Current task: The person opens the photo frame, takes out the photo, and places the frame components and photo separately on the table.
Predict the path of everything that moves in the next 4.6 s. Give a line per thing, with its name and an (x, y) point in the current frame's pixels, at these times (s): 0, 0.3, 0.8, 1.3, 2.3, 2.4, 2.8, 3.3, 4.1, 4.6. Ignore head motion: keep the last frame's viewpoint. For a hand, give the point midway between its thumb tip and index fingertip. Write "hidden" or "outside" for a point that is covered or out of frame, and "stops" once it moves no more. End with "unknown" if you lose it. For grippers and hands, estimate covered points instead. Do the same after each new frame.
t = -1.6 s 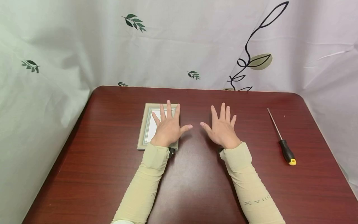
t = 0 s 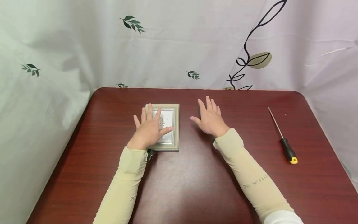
rectangular photo frame: (160, 127) (160, 127) (160, 127) (160, 127) (163, 125) (164, 125) (167, 122) (172, 117) (179, 113) (182, 112)
left hand: (163, 117) (155, 121) (151, 132) (147, 142) (147, 137) (147, 136) (148, 132) (151, 126) (163, 121) (174, 125)
right hand: (193, 108) (187, 108) (176, 106) (170, 106) (169, 107) (170, 106) (174, 102) (182, 93) (186, 92) (189, 89)

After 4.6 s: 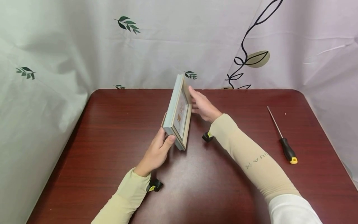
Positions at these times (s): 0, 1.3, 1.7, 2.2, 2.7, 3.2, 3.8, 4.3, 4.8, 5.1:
rectangular photo frame: (179, 113) (188, 111) (191, 110) (193, 113) (195, 115) (196, 116) (198, 117) (198, 118) (198, 121) (199, 122)
left hand: (171, 126) (176, 131) (182, 133) (181, 134) (181, 133) (181, 132) (183, 132) (183, 131) (182, 133) (184, 134)
right hand: (186, 89) (191, 85) (198, 80) (204, 83) (208, 85) (212, 88) (215, 90) (214, 92) (212, 99) (213, 100)

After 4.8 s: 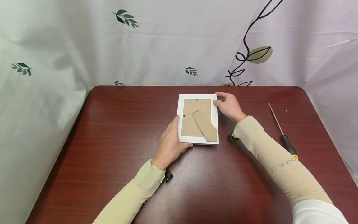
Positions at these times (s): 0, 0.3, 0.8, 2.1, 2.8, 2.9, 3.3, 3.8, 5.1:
screwdriver with black and yellow handle: (284, 134) (284, 134) (284, 134) (284, 134) (284, 134) (284, 134) (276, 133) (278, 131) (229, 129)
left hand: (182, 131) (184, 132) (184, 133) (182, 126) (183, 122) stops
right hand: (213, 96) (213, 98) (212, 100) (237, 104) (279, 129) (282, 132) (283, 143) (286, 142) (234, 136)

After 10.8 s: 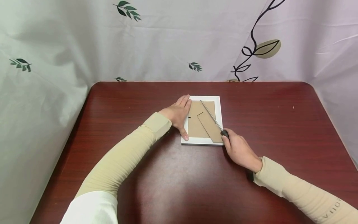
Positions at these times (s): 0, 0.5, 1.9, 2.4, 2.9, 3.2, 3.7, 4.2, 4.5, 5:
screwdriver with black and yellow handle: (222, 131) (223, 131) (213, 102) (211, 103) (212, 103) (215, 104) (218, 105) (221, 109) (222, 111) (225, 113)
right hand: (222, 135) (223, 137) (211, 100) (209, 102) (210, 102) (213, 104) (217, 106) (221, 112) (223, 116) (226, 118)

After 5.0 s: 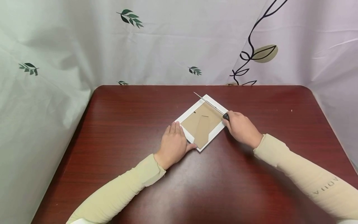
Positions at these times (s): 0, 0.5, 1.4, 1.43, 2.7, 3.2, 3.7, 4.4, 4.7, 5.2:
screwdriver with black and yellow handle: (224, 115) (226, 118) (227, 124) (227, 124) (227, 129) stops
left hand: (186, 136) (185, 135) (185, 130) (185, 129) (186, 122) stops
right hand: (225, 120) (227, 123) (228, 130) (228, 130) (228, 136) stops

